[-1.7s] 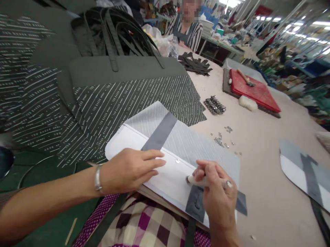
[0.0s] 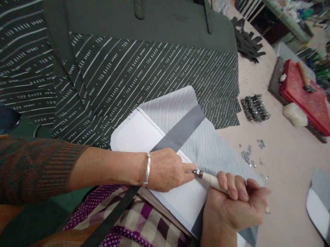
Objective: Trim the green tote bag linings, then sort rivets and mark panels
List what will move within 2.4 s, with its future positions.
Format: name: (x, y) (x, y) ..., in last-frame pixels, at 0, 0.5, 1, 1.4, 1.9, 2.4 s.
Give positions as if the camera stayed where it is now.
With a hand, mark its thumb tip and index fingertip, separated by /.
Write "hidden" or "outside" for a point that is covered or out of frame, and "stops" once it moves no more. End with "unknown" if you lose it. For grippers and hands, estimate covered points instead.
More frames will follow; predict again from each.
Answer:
green tote bag panel with white and grey backing: (187, 161) (185, 158) (181, 156) (183, 158) (181, 159) (184, 163)
white-handled pen-like tool: (224, 185) (231, 187) (230, 191) (210, 158) (208, 155) (213, 176)
left hand: (182, 179)/(191, 178) (181, 179)/(190, 179) (185, 177)/(185, 175) (179, 175)/(181, 175) (179, 173)/(177, 175) (181, 174)/(181, 173)
right hand: (266, 185)/(251, 188) (275, 184)/(257, 186) (234, 170)/(222, 178) (205, 132)/(195, 145) (199, 131)/(192, 144) (210, 151)/(207, 162)

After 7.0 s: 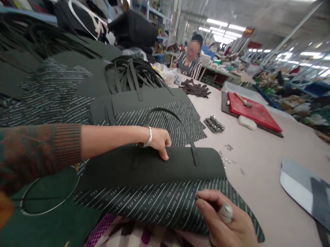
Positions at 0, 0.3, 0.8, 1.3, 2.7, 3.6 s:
green tote bag panel with white and grey backing: (165, 185) (165, 193) (163, 189) (164, 191) (160, 191) (158, 191)
white-handled pen-like tool: (225, 214) (189, 194) (187, 197) (183, 197) (186, 193) (187, 191)
left hand: (167, 159)/(162, 149) (167, 170)/(162, 163) (164, 177)/(169, 179) (169, 175)/(167, 178) (171, 170)/(168, 174) (170, 169)/(168, 175)
right hand: (194, 197)/(191, 198) (176, 192)/(174, 194) (173, 194)/(171, 197) (173, 194)/(171, 196) (178, 191)/(175, 192) (175, 192)/(175, 196)

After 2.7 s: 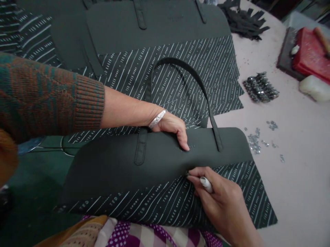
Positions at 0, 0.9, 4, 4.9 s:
green tote bag panel with white and grey backing: (170, 178) (167, 179) (167, 138) (173, 142)
white-handled pen-like tool: (206, 185) (207, 182) (243, 130) (199, 150)
left hand: (188, 154)/(182, 156) (187, 153)/(182, 157) (158, 179)/(177, 172) (181, 191)/(184, 188)
right hand: (194, 179)/(190, 179) (190, 180)/(189, 182) (238, 133)/(241, 132) (187, 148)/(188, 158)

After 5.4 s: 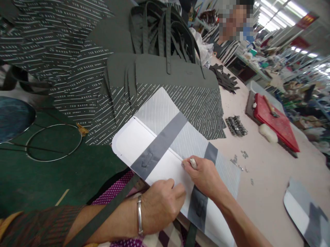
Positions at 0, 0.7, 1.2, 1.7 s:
left hand: (179, 204)/(180, 202) (179, 205)/(181, 202) (173, 217)/(173, 217) (107, 164)/(118, 160)
right hand: (186, 161)/(186, 171) (187, 162)/(186, 167) (192, 159)/(188, 162) (186, 165)/(184, 166)

